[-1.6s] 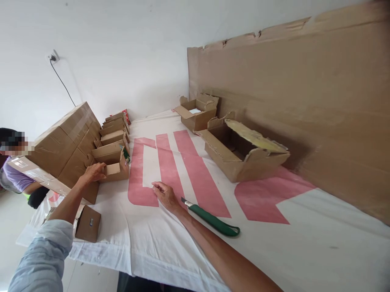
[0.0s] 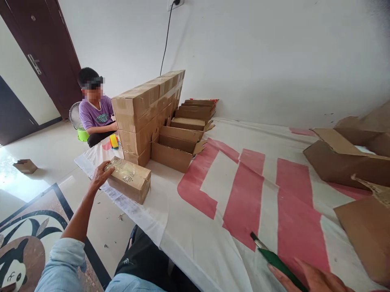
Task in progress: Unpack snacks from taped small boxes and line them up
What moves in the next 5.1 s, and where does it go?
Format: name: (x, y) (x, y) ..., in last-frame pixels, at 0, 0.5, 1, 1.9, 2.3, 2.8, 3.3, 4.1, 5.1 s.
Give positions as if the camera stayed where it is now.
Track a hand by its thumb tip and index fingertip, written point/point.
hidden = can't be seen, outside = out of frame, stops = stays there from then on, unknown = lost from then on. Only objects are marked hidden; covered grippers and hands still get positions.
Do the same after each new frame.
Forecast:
small taped box with purple snack: (129, 178) (170, 202) (177, 203) (178, 203) (178, 207) (177, 206) (177, 207) (177, 205) (190, 207)
green utility knife: hidden (266, 239) (226, 219) (234, 212) (193, 202) (180, 196) (176, 194) (173, 189) (245, 207)
left hand: (114, 167)/(112, 162) (144, 194)/(143, 182) (145, 193)/(147, 188) (151, 198)/(155, 187) (149, 203)/(155, 188) (148, 203)/(155, 188) (148, 203)/(155, 189) (149, 197)/(156, 192) (157, 195)/(162, 191)

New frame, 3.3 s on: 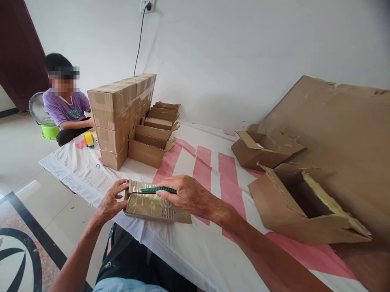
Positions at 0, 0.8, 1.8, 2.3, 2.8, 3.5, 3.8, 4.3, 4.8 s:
small taped box with purple snack: (157, 203) (156, 201) (164, 201) (165, 200) (167, 202) (166, 203) (165, 203) (176, 204) (170, 200)
green utility knife: (157, 191) (154, 186) (210, 194) (248, 196) (196, 192) (175, 189) (177, 192) (215, 201) (238, 221)
left hand: (129, 203)/(135, 187) (130, 197)/(136, 191) (137, 194)/(142, 189) (141, 196)/(147, 188) (140, 199)/(150, 189) (138, 200)/(149, 189) (139, 199)/(149, 190) (144, 200)/(155, 192) (145, 198)/(152, 188)
right hand: (159, 189)/(156, 195) (157, 184)/(161, 190) (207, 192)/(216, 199) (244, 196)/(235, 198) (191, 192)/(182, 192) (175, 190)/(179, 195) (178, 193)/(178, 193) (216, 201)/(219, 207) (238, 226)/(230, 221)

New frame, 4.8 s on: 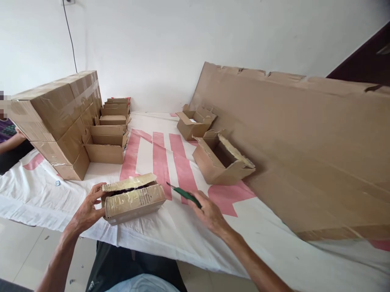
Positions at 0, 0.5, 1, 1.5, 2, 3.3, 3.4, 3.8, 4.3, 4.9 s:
small taped box with purple snack: (133, 200) (133, 199) (134, 202) (134, 200) (134, 201) (136, 201) (136, 201) (135, 201) (136, 205) (139, 206)
green utility knife: (187, 195) (179, 203) (184, 206) stops
left hand: (109, 207)/(115, 194) (109, 209)/(115, 194) (105, 208)/(113, 201) (108, 190)/(113, 189) (116, 185)/(119, 187) (121, 185)/(122, 191) (123, 185)/(123, 191) (126, 188)/(129, 194) (128, 199)/(132, 200) (129, 198)/(131, 201)
right hand: (189, 198)/(184, 196) (173, 194)/(169, 188) (135, 184)/(136, 184) (133, 182)/(135, 183) (133, 177)/(137, 179) (137, 167)/(141, 173) (136, 169)/(140, 173) (133, 175)/(138, 177) (142, 184)/(149, 192) (151, 186)/(150, 194)

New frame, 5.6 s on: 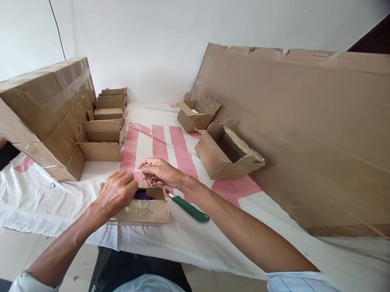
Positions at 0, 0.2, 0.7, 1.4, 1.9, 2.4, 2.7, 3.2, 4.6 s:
left hand: (134, 183)/(131, 191) (135, 184)/(133, 192) (136, 186)/(139, 190) (134, 184)/(135, 190) (136, 185)/(139, 190) (138, 185)/(141, 190) (136, 186)/(138, 192) (133, 186)/(134, 193) (142, 168)/(140, 173)
right hand: (140, 173)/(140, 169) (140, 174)/(140, 171) (137, 169)/(141, 176) (135, 181)/(143, 182) (131, 182)/(152, 183) (136, 183)/(146, 183) (142, 185)/(150, 183) (143, 174)/(149, 177) (147, 162)/(148, 165)

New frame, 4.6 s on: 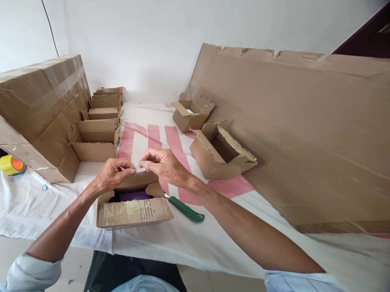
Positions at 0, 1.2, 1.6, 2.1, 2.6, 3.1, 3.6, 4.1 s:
left hand: (136, 170)/(134, 175) (134, 166)/(133, 164) (132, 169)/(134, 167) (138, 173)/(135, 176) (127, 178)/(137, 170) (135, 176)/(136, 171) (131, 175)/(136, 166) (131, 177)/(140, 165)

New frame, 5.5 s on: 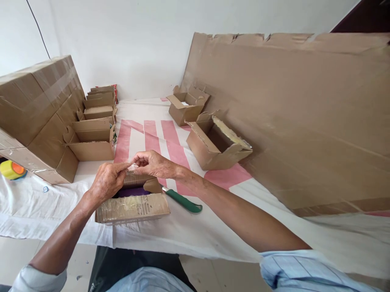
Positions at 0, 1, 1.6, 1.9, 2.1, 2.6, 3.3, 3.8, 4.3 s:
small taped box with purple snack: (132, 201) (132, 201) (131, 202) (130, 202) (130, 203) (132, 204) (127, 210) (130, 205) (130, 211)
left hand: (125, 171)/(135, 167) (129, 173)/(129, 179) (127, 174)/(118, 178) (131, 175)/(115, 178) (131, 175)/(115, 179) (135, 172)/(119, 178) (128, 174)/(116, 185) (118, 173)/(117, 172) (114, 203)/(113, 185)
right hand: (129, 174)/(133, 169) (134, 171)/(135, 176) (136, 170)/(136, 174) (134, 171)/(140, 178) (133, 172)/(140, 179) (135, 168)/(147, 175) (130, 203)/(131, 195) (143, 238)/(141, 238) (132, 211)/(137, 213)

